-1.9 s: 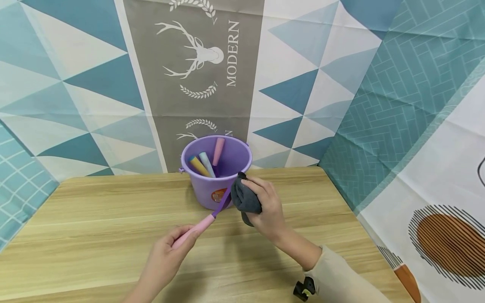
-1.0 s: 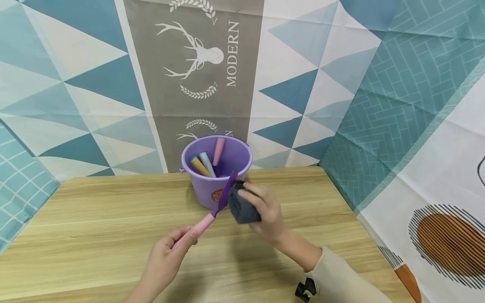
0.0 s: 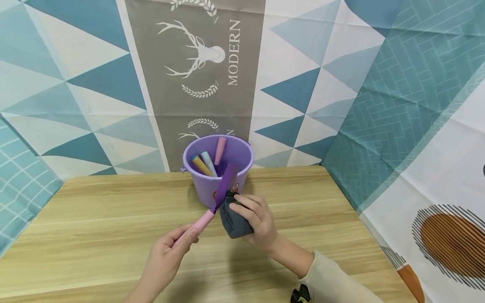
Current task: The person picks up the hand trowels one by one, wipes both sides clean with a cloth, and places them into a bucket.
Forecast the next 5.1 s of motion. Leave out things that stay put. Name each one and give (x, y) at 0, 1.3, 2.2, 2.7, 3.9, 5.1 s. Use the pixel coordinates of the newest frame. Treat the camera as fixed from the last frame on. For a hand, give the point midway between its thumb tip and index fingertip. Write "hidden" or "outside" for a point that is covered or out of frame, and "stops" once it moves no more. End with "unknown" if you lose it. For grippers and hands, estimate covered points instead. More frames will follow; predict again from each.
dark gray cloth: (236, 216) (230, 219) (244, 202) (255, 194) (250, 200) (242, 211)
right hand: (229, 212) (223, 212) (238, 195) (248, 188) (242, 194) (229, 213)

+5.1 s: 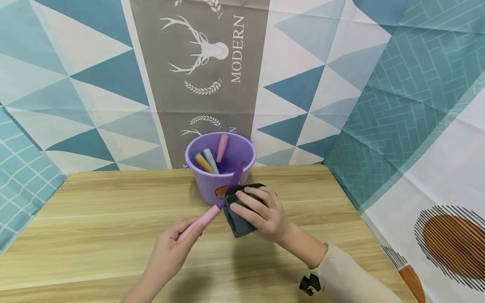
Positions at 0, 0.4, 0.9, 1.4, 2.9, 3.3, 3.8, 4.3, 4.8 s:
purple trowel with pink handle: (217, 208) (214, 203) (208, 196) (204, 188) (199, 162) (204, 161) (207, 162) (202, 164) (202, 163)
dark gray cloth: (244, 210) (251, 213) (258, 216) (260, 220) (258, 226) stops
left hand: (198, 226) (191, 220) (184, 213) (183, 203) (183, 169) (187, 166) (194, 164) (197, 166) (198, 166)
right hand: (231, 211) (234, 217) (239, 216) (240, 221) (237, 228) stops

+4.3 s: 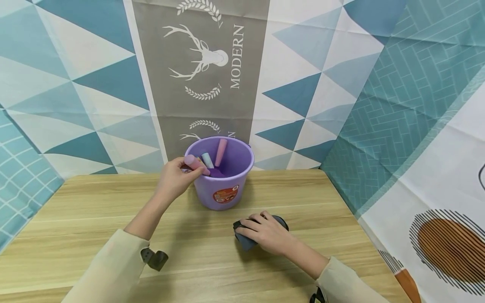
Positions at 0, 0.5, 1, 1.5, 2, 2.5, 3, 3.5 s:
right hand: (238, 234) (238, 232) (235, 237) (233, 240) (234, 243) (233, 243) (233, 244) (234, 249)

